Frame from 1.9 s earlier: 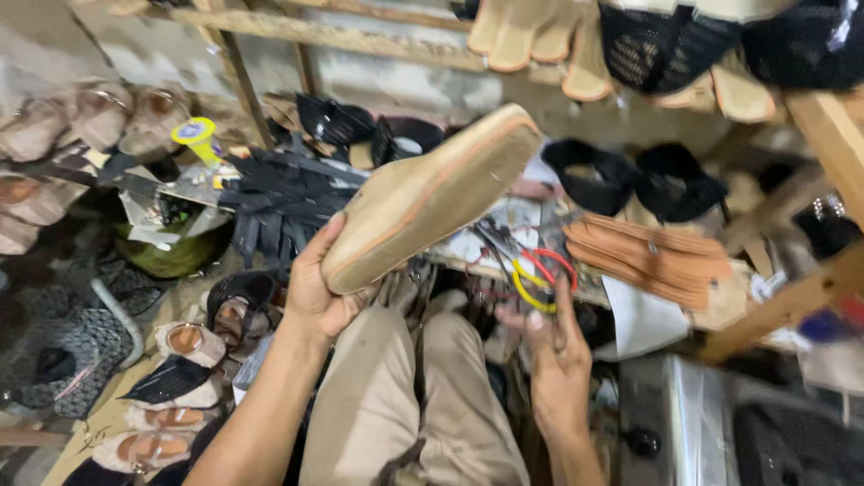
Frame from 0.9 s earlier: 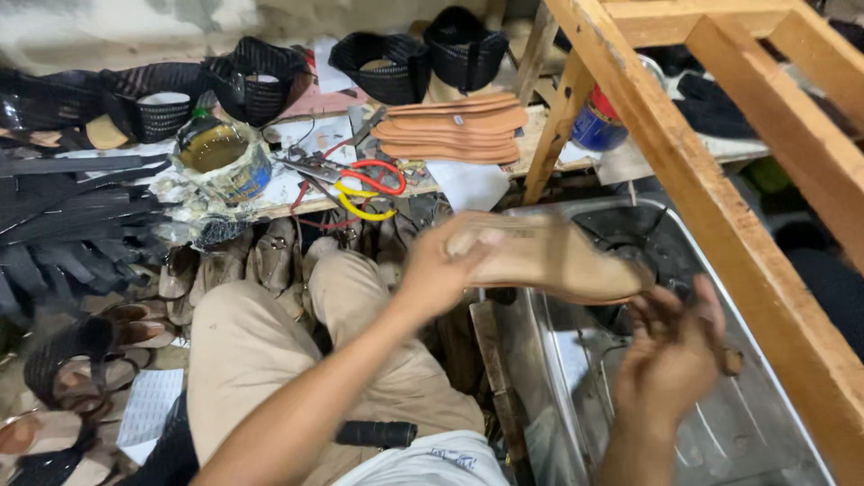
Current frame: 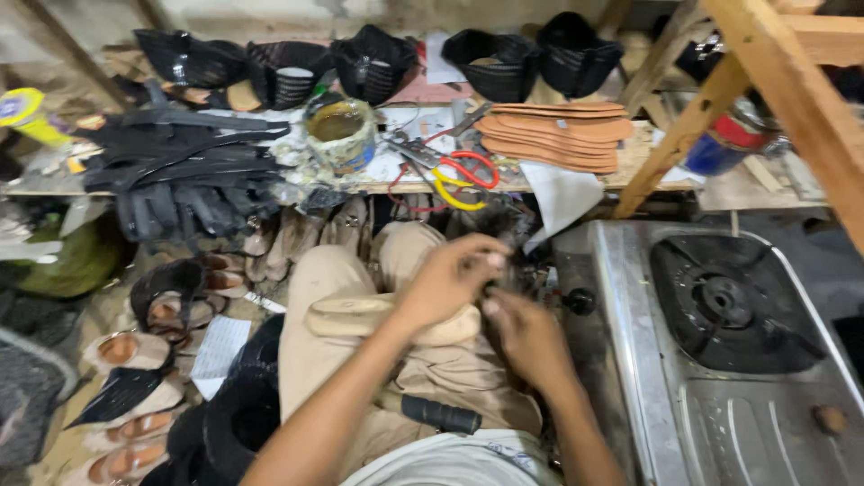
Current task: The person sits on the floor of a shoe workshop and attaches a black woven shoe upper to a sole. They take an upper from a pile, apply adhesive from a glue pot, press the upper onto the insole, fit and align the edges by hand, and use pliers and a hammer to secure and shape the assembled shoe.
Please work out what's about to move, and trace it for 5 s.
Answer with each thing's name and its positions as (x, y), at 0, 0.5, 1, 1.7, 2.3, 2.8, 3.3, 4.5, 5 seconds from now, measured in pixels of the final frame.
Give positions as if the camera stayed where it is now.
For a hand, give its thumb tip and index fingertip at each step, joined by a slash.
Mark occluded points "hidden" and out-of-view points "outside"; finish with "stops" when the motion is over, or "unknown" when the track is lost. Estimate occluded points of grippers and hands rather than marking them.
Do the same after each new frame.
wooden shoe last with insole: (385, 319) (385, 319) (385, 319) (385, 319) (385, 319) (385, 319) (385, 319) (623, 270) (798, 277)
left hand: (492, 265)/(500, 254) (559, 317)/(556, 319) (579, 303)/(562, 313) (580, 307)/(561, 310) (580, 307)/(563, 307) (579, 307)/(561, 306) (576, 305)/(564, 301) (540, 312)/(549, 283) (435, 283)/(440, 272)
right hand: (494, 305)/(494, 285) (610, 329)/(626, 310) (608, 341)/(627, 318) (609, 341)/(626, 318) (608, 341)/(622, 318) (605, 342)/(618, 320) (603, 342)/(617, 321) (560, 315)/(620, 297) (795, 263)/(806, 257)

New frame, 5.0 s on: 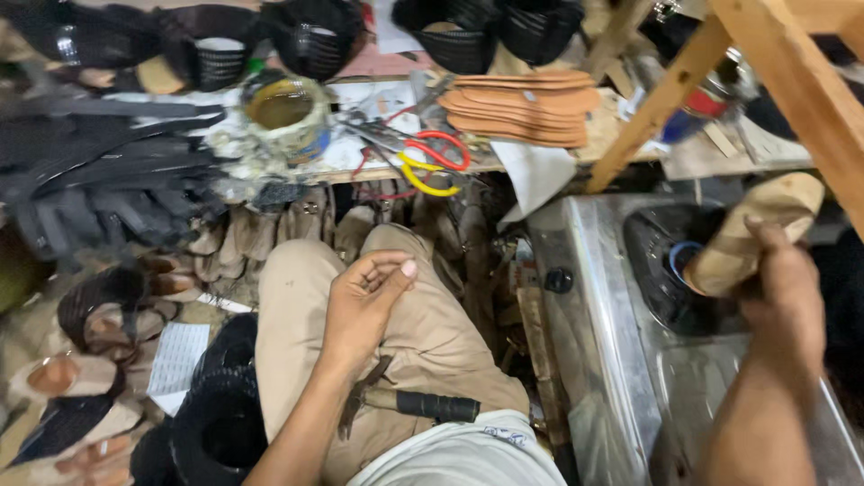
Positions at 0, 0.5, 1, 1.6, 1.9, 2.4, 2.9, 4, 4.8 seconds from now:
wooden shoe last with insole: (753, 235) (722, 264) (420, 249) (356, 289) (354, 281) stops
black woven shoe upper: (313, 36) (313, 36) (313, 36) (313, 36) (313, 36) (313, 36) (313, 36) (411, 80) (369, 37)
black woven shoe upper: (209, 47) (209, 47) (209, 47) (209, 47) (209, 47) (209, 47) (209, 47) (209, 47) outside
left hand: (407, 270)/(411, 258) (395, 284)/(398, 262) (376, 314)/(359, 268) (284, 315)/(283, 286) (231, 297)/(243, 284) (183, 325)/(197, 314) (218, 303)/(231, 292) (348, 66)/(333, 61) (116, 2)/outside
right hand: (753, 222)/(761, 215) (768, 258)/(758, 239) (513, 254)/(491, 225) (445, 243)/(451, 229) (488, 77)/(490, 23) (455, 58)/(485, 5) (319, 63)/(318, 3) (469, 107)/(485, 75) (310, 33)/outside

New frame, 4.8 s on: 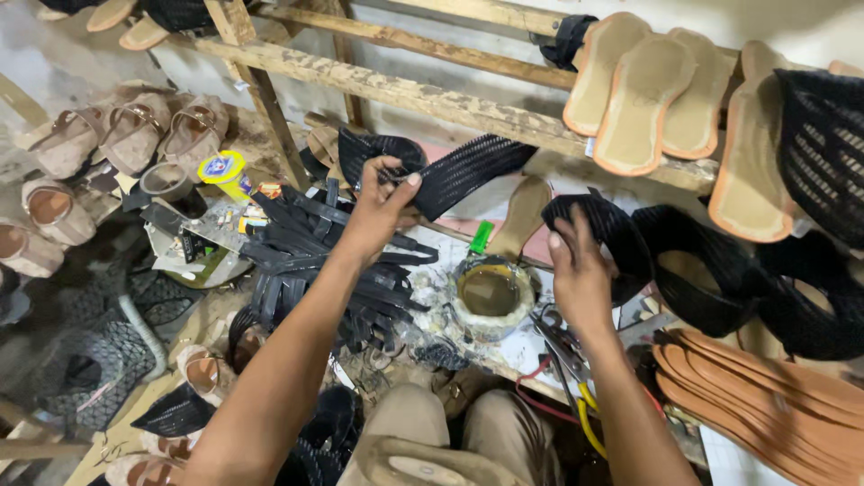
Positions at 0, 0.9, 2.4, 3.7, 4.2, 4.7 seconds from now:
black woven shoe upper: (603, 243) (577, 245) (602, 246) stops
black woven shoe upper: (466, 173) (469, 186) (504, 204) stops
black woven shoe upper: (378, 155) (378, 155) (405, 156) (354, 229) (381, 255) (404, 260)
left hand: (415, 176)/(401, 163) (381, 160)/(394, 156) (352, 182)/(335, 152) (238, 259)/(264, 272) (261, 289)/(309, 279) (264, 283)/(307, 265)
right hand: (555, 239)/(577, 208) (586, 187)/(583, 167) (544, 364)/(591, 298) (447, 201)/(447, 188) (487, 225)/(479, 218) (491, 234)/(487, 210)

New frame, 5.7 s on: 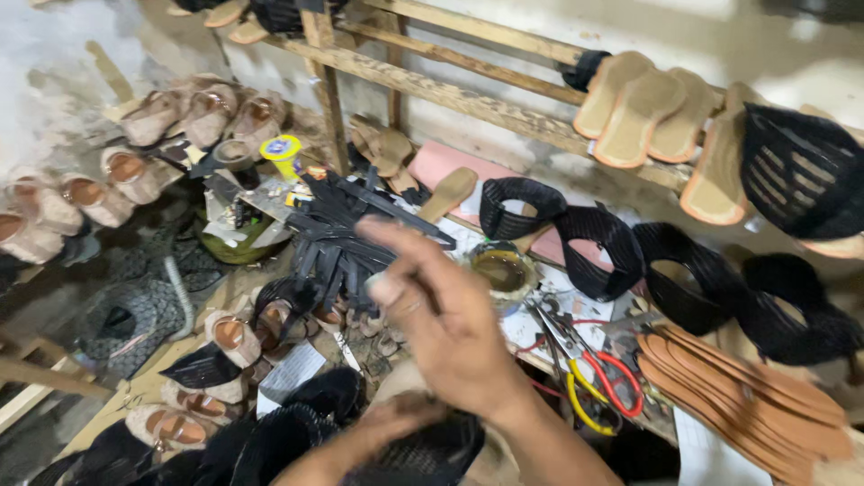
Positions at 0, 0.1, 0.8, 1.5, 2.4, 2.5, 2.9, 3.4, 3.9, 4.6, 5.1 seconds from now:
black woven shoe upper: (425, 452) (457, 462) outside (401, 485) (425, 199) (456, 171) (455, 197) (455, 197) (455, 197) (455, 197) hidden
black woven shoe upper: (285, 461) (285, 461) (285, 461) (285, 461) (285, 461) (285, 461) (285, 461) (285, 461) (285, 461) (262, 460) outside
left hand: (420, 460)/(441, 396) (434, 476)/(455, 416) (394, 458)/(417, 429) (349, 457)/(387, 444) (397, 242)/(380, 226) (428, 211)/(412, 180) (529, 377)/(528, 318) (416, 406)/(466, 357) (371, 439)/(431, 422) outside outside
right hand: (380, 300)/(372, 240) (382, 334)/(367, 276) outside (446, 463)/(441, 432) (630, 395)/(590, 377) (609, 369)/(570, 353) (612, 363)/(578, 348) (491, 402)/(525, 320) (388, 414)/(411, 342) (497, 427)/(510, 393) (423, 443)/(426, 411)

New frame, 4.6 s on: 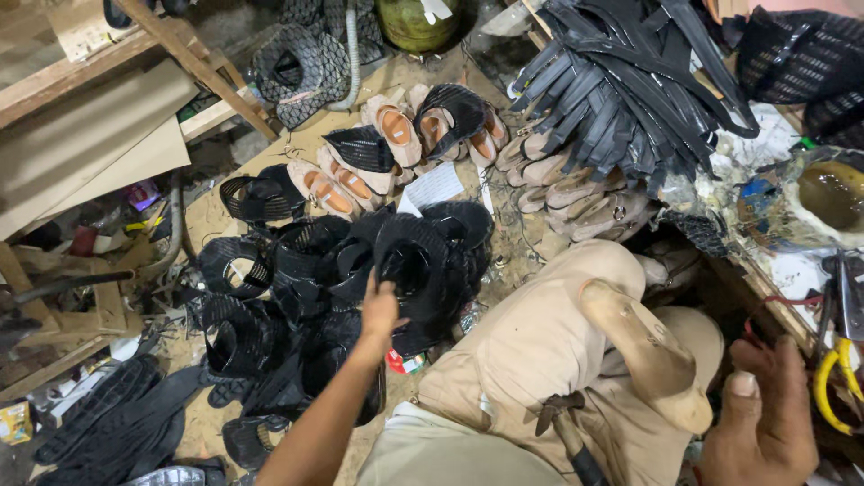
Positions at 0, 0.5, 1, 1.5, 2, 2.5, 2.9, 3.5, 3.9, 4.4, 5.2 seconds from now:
black woven shoe upper: (412, 259) (290, 256) (261, 301) (261, 301) hidden hidden hidden hidden hidden hidden hidden
black woven shoe upper: hidden (420, 304) (420, 304) (390, 281) (327, 275) (294, 278) (389, 286) (312, 245) (315, 246) (315, 246) hidden
black woven shoe upper: hidden (379, 261) (379, 261) (373, 248) (375, 253) (440, 219) (429, 221) (413, 225) stops
black woven shoe upper: hidden hidden hidden hidden hidden hidden hidden (436, 311) (451, 293) (403, 285) (365, 222)
black woven shoe upper: hidden hidden hidden hidden hidden hidden hidden hidden hidden (379, 323) (439, 292)
left hand: (393, 282)/(373, 273) (272, 289)/(270, 277) (417, 332)/(400, 303) (398, 325)/(388, 311) (363, 319)/(366, 310) (317, 333)/(309, 342) (350, 363)/(337, 349) (350, 312)/(325, 283) (472, 318)/(453, 305) (381, 280)/(380, 267) (304, 222)/(342, 181)
right hand: (741, 372)/(782, 347) (642, 344)/(660, 316) (740, 410)/(760, 391) (705, 410)/(725, 392) (373, 359)/(376, 309) (442, 302)/(464, 264) (462, 288)/(459, 274) (718, 358)/(722, 327) (754, 434)/(714, 401) (736, 396)/(759, 379) (456, 286)/(440, 243)

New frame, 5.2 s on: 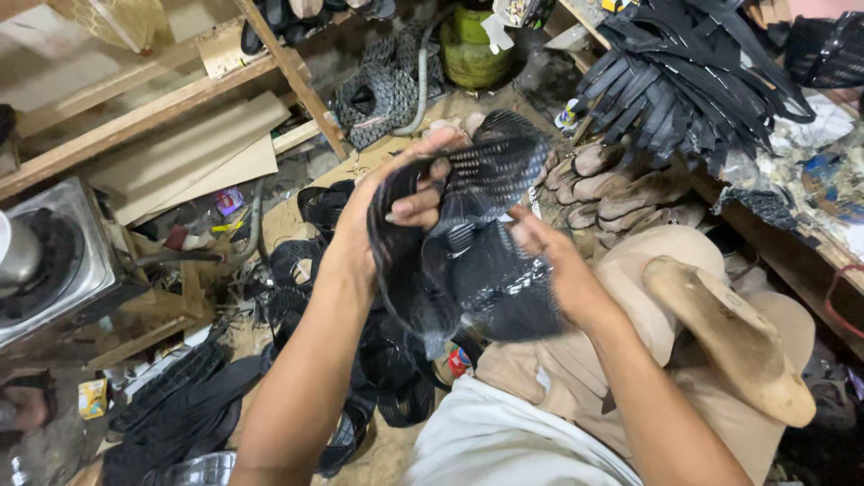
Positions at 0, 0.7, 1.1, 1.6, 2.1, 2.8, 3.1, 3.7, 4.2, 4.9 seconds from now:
black woven shoe upper: (439, 203) (450, 130) (490, 122) (384, 242) (384, 242) (384, 242) (384, 242) (384, 242) (384, 242) hidden
black woven shoe upper: (499, 277) (727, 298) (598, 237) (631, 165) (661, 272) (400, 217) (413, 196) (413, 196) (413, 196) hidden
black woven shoe upper: (509, 138) (509, 138) (509, 138) (509, 138) (509, 138) (509, 138) (509, 138) (509, 138) (522, 144) (602, 250)
left hand: (414, 160)/(444, 132) (409, 98)/(423, 77) (515, 140)/(479, 23) (579, 265)/(684, 232) (651, 323)/(714, 316) (406, 262)/(412, 244) (469, 316)/(464, 288) (500, 245)/(496, 244) (513, 153)/(511, 144) (508, 173)/(521, 153)
right hand: (530, 240)/(511, 211) (848, 290)/(808, 279) (659, 238)/(678, 201) (717, 264)/(731, 212) (814, 353)/(817, 344) (773, 330)/(788, 300) (791, 354)/(797, 342) (726, 320)/(742, 313) (718, 308)/(744, 304) (719, 274)/(702, 253)

